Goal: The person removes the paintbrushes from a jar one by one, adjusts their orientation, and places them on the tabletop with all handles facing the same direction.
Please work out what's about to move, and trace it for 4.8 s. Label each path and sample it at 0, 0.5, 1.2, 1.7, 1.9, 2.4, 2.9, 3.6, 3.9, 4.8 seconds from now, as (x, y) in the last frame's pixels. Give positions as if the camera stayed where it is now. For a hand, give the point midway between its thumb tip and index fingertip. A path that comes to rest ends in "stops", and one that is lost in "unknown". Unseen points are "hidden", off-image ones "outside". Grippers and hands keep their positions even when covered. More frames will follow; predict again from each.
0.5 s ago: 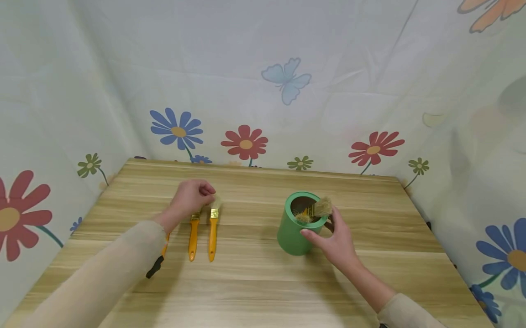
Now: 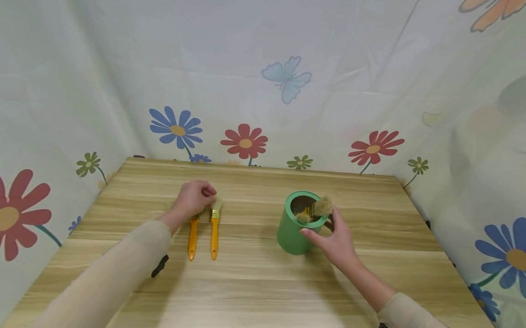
left hand: (212, 196) (214, 196) (208, 191) (222, 177) (232, 178) (254, 182) (276, 196) (293, 211) (295, 215) (294, 204)

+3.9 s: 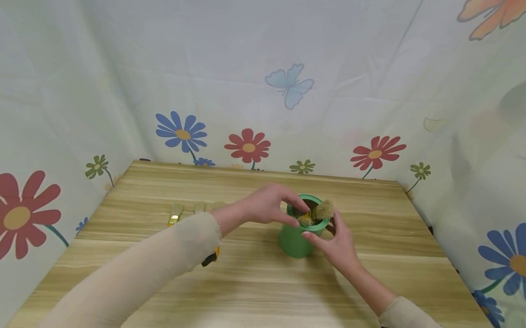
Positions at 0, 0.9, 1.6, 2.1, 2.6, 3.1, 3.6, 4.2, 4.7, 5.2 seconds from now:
narrow orange-handled paintbrush: (305, 220) (302, 214) (297, 204) (297, 197) (291, 187) (278, 171) (255, 187) (242, 216) (238, 223) (235, 229)
left hand: (297, 217) (296, 207) (289, 186) (287, 171) (277, 159) (263, 143) (246, 157) (240, 185) (239, 192) (235, 196)

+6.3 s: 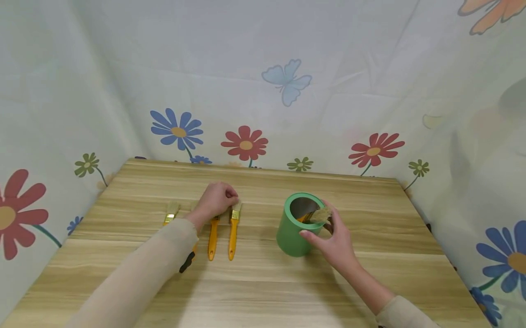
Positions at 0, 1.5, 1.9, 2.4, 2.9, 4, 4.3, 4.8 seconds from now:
left hand: (234, 198) (237, 189) (255, 186) (282, 195) (303, 207) (316, 217) (313, 211) (313, 199)

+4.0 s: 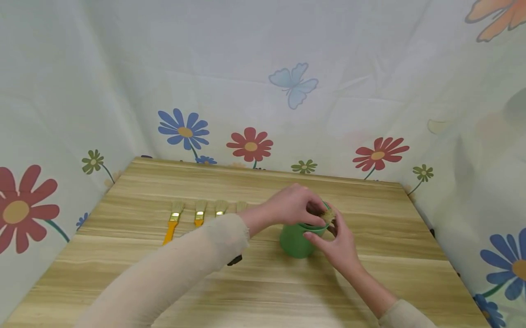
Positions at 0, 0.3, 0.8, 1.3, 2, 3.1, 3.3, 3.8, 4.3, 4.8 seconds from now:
wide orange-handled paintbrush: (327, 217) (326, 213) (319, 209) (311, 198) (307, 180) (268, 194) (265, 201) (261, 218) (259, 225) (258, 230)
left hand: (319, 218) (317, 213) (317, 200) (310, 181) (300, 154) (263, 162) (260, 171) (256, 186) (254, 194) (254, 199)

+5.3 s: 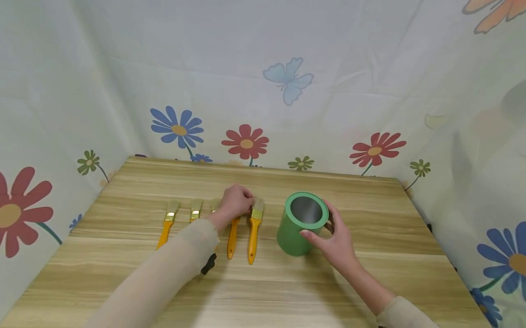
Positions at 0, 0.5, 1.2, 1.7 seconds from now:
left hand: (250, 200) (248, 199) (245, 195) (243, 186)

